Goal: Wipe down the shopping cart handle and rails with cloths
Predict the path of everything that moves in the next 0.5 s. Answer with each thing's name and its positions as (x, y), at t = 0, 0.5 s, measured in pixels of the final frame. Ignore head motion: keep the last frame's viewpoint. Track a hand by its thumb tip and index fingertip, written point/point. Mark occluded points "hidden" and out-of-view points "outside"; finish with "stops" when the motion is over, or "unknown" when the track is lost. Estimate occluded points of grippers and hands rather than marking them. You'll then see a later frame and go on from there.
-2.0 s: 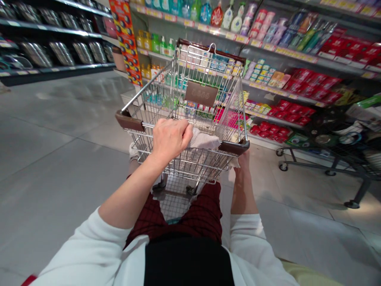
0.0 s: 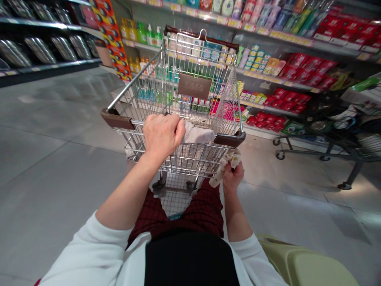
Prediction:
right hand: (227, 160)/(228, 163) (218, 163)/(221, 163)

